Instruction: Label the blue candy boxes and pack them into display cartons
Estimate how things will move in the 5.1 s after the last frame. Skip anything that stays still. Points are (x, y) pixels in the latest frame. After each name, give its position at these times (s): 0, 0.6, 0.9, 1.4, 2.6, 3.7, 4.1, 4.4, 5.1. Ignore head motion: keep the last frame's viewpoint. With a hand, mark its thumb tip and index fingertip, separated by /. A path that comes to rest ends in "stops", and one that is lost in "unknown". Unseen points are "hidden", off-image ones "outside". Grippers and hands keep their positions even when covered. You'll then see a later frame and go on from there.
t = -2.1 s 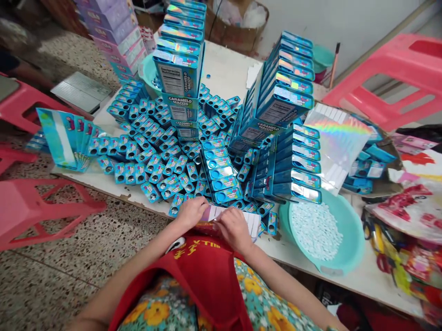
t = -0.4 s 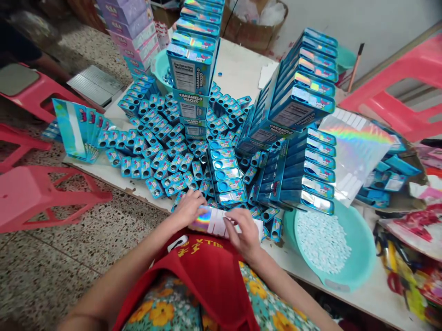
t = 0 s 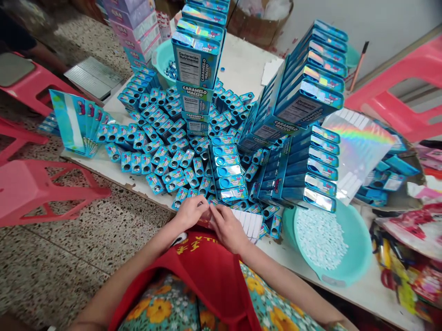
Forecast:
holographic label sheet: (231, 222) (233, 222) (233, 223) (226, 215) (224, 217) (232, 222) (224, 219) (224, 219) (221, 215)
white sticker label: hidden hidden (212, 207) (214, 214) (228, 180) (231, 182) (231, 182) hidden hidden
white sticker label: hidden hidden hidden hidden hidden (206, 206) (210, 203) (222, 174) (229, 170)
left hand: (208, 205)/(207, 210) (207, 203)/(207, 209) (208, 201)/(207, 207) (210, 198)/(213, 198) (213, 185)/(213, 183) (201, 202)/(200, 208) (211, 202)/(212, 202) (216, 176)/(218, 171) (206, 194)/(205, 193)
right hand: (212, 221)/(207, 205) (212, 217)/(210, 205) (213, 218)/(209, 213) (221, 215)/(222, 219) (240, 177)/(242, 175) (205, 219)/(203, 215) (220, 203)/(221, 206) (230, 173)/(231, 173) (231, 189)/(229, 183)

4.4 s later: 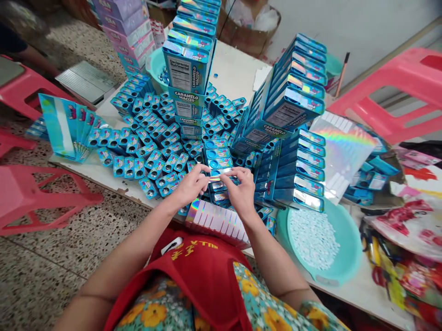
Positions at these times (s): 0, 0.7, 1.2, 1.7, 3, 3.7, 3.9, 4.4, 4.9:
holographic label sheet: (218, 222) (215, 219) (225, 224) (217, 222) (220, 220) (209, 238) (193, 258) (159, 263) (198, 232)
left hand: (209, 180)/(211, 175) (200, 198)/(199, 198) (191, 204)/(191, 201) (191, 199)/(194, 194) (206, 193)/(204, 187) (178, 222)/(178, 222) (140, 268)/(145, 272) (127, 257)/(134, 240) (174, 216)/(177, 212)
right hand: (223, 176)/(224, 177) (224, 193)/(221, 187) (194, 221)/(192, 204) (199, 215)/(201, 219) (240, 187)/(239, 182) (252, 251)/(238, 247) (243, 249)/(219, 249) (186, 267)/(186, 256) (220, 233)/(220, 230)

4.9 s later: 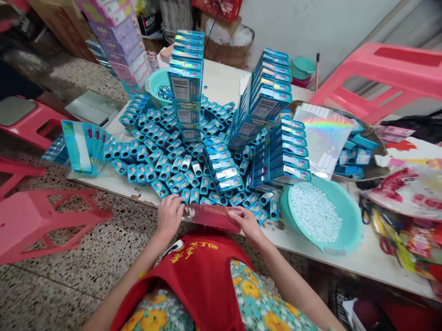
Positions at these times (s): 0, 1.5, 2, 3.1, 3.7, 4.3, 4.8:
holographic label sheet: (210, 217) (228, 212) (224, 211) (225, 209) (216, 205) stops
left hand: (187, 205)/(189, 202) (221, 204)/(215, 209) (204, 201)/(199, 210) (214, 197)/(212, 194) (238, 197)/(236, 203) (238, 197)/(236, 203) (240, 196)/(239, 197)
right hand: (229, 214)/(229, 213) (249, 201)/(249, 205) (248, 199)/(247, 203) (246, 197)/(244, 202) (246, 209)/(241, 197) (244, 212)/(241, 198) (258, 208)/(257, 209)

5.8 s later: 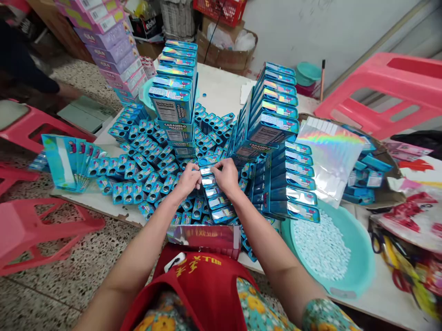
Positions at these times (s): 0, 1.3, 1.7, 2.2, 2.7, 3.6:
white sticker label: (207, 170) (215, 179) (215, 179) hidden hidden hidden
white sticker label: hidden (231, 232) (245, 247) (211, 192) (203, 161) (208, 162)
left hand: (201, 175)/(200, 172) (228, 231)/(225, 236) (227, 235)/(226, 232) (208, 196)/(209, 198) (198, 164)/(198, 159) (201, 230)/(199, 235)
right hand: (214, 168)/(215, 171) (238, 247)/(228, 235) (249, 249)/(248, 252) (217, 188)/(218, 190) (211, 158)/(210, 160) (231, 238)/(237, 221)

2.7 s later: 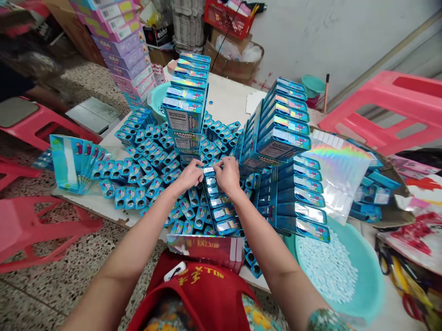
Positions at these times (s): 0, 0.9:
left hand: (203, 172)/(204, 167) (204, 241)/(201, 246)
right hand: (217, 167)/(216, 169) (235, 252)/(241, 233)

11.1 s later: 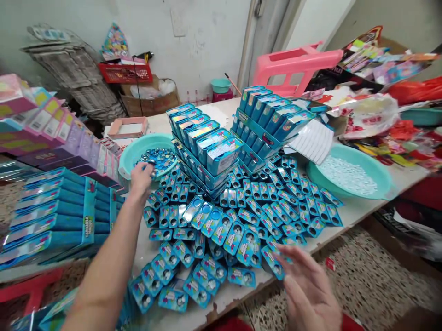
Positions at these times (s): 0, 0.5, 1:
handful of small shiny blue round pieces: hidden (245, 255) (298, 250)
right hand: (279, 269)/(286, 247) (247, 227)/(236, 232) (286, 232)/(276, 231)

